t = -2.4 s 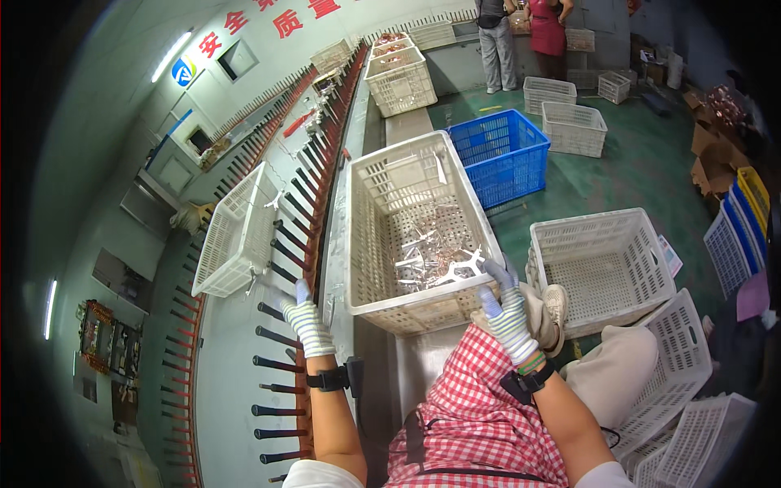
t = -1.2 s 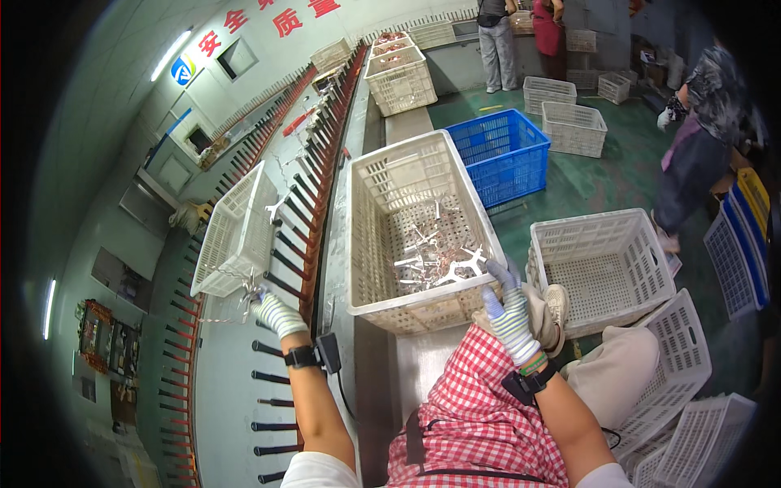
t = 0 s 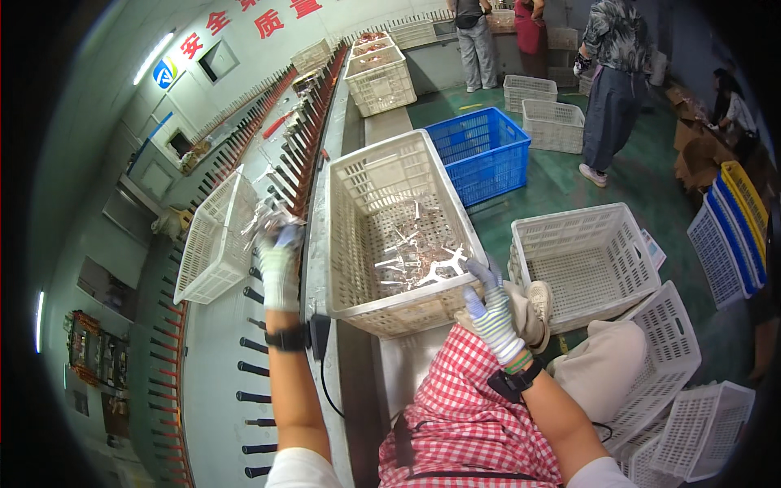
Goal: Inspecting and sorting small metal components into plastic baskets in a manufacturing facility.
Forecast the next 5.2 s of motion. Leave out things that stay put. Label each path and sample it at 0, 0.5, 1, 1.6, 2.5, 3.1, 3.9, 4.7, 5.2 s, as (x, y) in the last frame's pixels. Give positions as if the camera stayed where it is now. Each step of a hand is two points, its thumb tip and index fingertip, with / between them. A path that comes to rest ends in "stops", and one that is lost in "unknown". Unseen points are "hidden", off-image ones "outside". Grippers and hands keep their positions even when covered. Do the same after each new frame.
bunch of silver metal parts on wire: hidden (249, 259) (243, 318) (238, 296) hidden hidden hidden hidden hidden
bunch of silver metal parts on wire: hidden hidden hidden hidden hidden (236, 330) (227, 307) (245, 288) (290, 199)
left hand: (290, 229)/(283, 220) (301, 260)/(289, 249) (256, 312)/(241, 302) (245, 291)/(242, 291) (346, 267)/(323, 247) (252, 325)/(238, 329) (241, 297)/(241, 293) (254, 275)/(249, 272) (307, 198)/(301, 197)

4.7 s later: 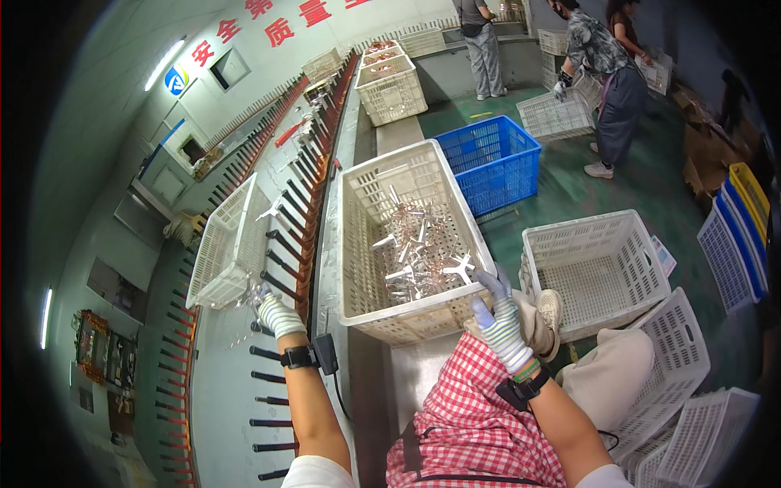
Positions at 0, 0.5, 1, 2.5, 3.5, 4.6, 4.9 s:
bunch of silver metal parts on wire: (254, 296) (297, 210) hidden hidden hidden hidden hidden
bunch of silver metal parts on wire: hidden hidden (253, 278) (231, 314) hidden hidden hidden
bunch of silver metal parts on wire: hidden hidden hidden hidden (244, 329) (239, 315) (255, 293)
left hand: (262, 285)/(257, 281) (314, 209)/(308, 208) (297, 288)/(275, 282) (243, 302)/(239, 300) (290, 339)/(260, 343) (245, 304)/(244, 303) (265, 281)/(262, 279)

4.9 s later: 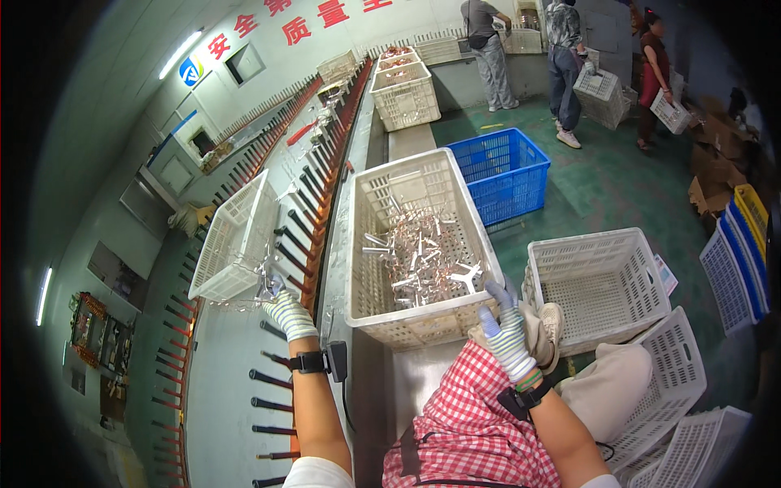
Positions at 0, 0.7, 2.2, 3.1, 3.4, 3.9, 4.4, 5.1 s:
bunch of silver metal parts on wire: (264, 287) (338, 211) hidden hidden hidden hidden hidden hidden
bunch of silver metal parts on wire: hidden hidden (255, 280) (264, 263) (247, 231) hidden hidden hidden
bunch of silver metal parts on wire: hidden hidden hidden hidden hidden (268, 243) (251, 285) hidden
left hand: (274, 276)/(271, 273) (345, 234)/(338, 197) (264, 278)/(262, 281) (274, 250)/(275, 250) (259, 230)/(254, 219) (370, 241)/(351, 209) (257, 281)/(246, 280) (354, 262)/(348, 236)

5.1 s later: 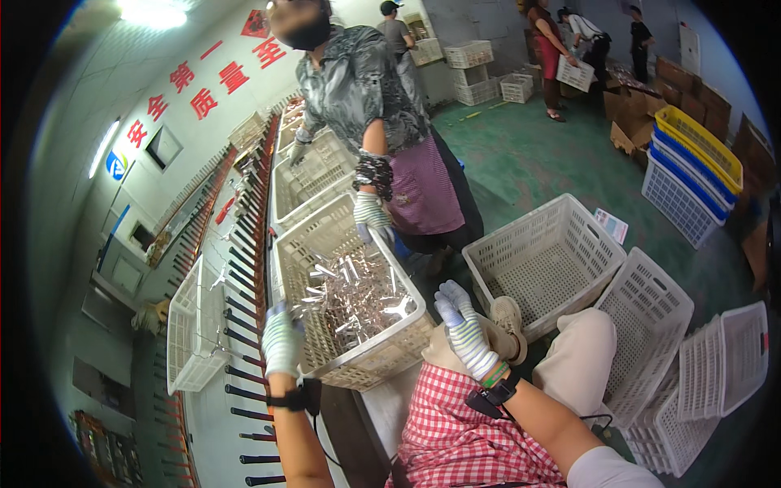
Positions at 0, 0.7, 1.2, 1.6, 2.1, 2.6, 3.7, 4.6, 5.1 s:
bunch of silver metal parts on wire: hidden (218, 405) (218, 372) (215, 375) (229, 358) (201, 316) hidden hidden hidden
bunch of silver metal parts on wire: hidden hidden hidden hidden hidden hidden (226, 403) (227, 393) (228, 376)
left hand: (293, 322)/(280, 301) (231, 393)/(225, 393) (228, 366)/(224, 366) (219, 363)/(218, 364) (223, 355)/(217, 358) (204, 317)/(192, 306) (284, 411)/(251, 419) (238, 389)/(234, 393) (226, 362)/(227, 358)
right hand: (440, 307)/(444, 286) (432, 312)/(436, 288) (423, 334)/(436, 289) (426, 338)/(431, 292) (421, 339)/(426, 297) (422, 328)/(430, 295) (530, 252)/(528, 258) (529, 241)/(526, 243) (520, 249)/(518, 250)

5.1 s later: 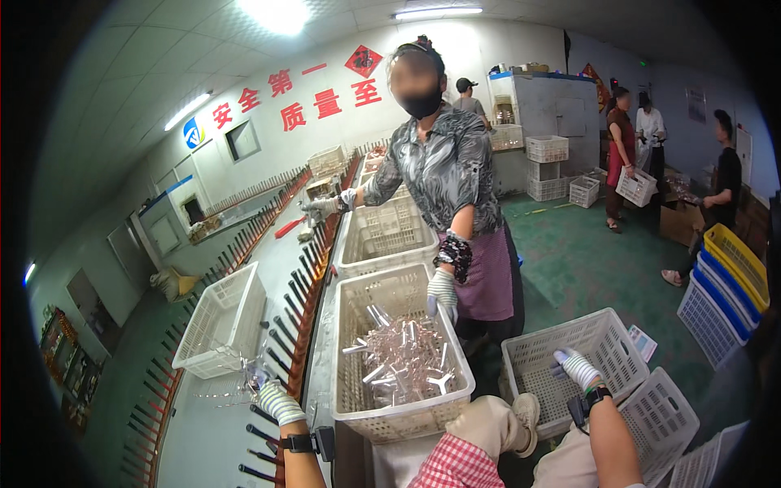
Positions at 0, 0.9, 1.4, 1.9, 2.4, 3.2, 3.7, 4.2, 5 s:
bunch of silver metal parts on wire: (251, 379) (301, 301) hidden hidden hidden hidden hidden hidden hidden
left hand: (254, 366)/(255, 364) (294, 306)/(293, 282) (418, 403)/(423, 382) (471, 444)/(478, 445) (483, 449)/(485, 444) (481, 446)/(480, 450) (474, 448)/(473, 452) (473, 446)/(473, 449) (372, 403)/(368, 388)
right hand: (557, 353)/(554, 353) (556, 354)/(554, 351) (531, 366)/(529, 364) (575, 356)/(572, 364) (585, 356)/(580, 364) (580, 365)/(579, 362) (571, 370)/(572, 366) (567, 371)/(569, 368) (579, 371)/(582, 371)

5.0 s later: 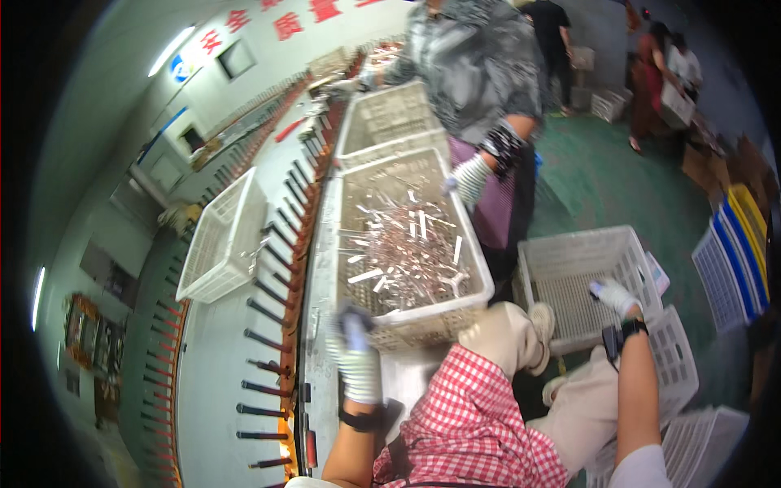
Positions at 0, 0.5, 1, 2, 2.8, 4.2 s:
silver three-pronged metal part: (253, 255) (237, 312) (199, 324) hidden hidden hidden
left hand: (359, 317)/(353, 300) (255, 310)/(236, 314) (209, 322)/(212, 313) (388, 298)/(394, 282) (395, 306)/(396, 295) (286, 339)/(255, 343)
right hand: (591, 287)/(593, 287) (583, 288)/(582, 288) (586, 280)/(584, 287) (567, 274)/(571, 269) (646, 138)/(624, 108) unknown

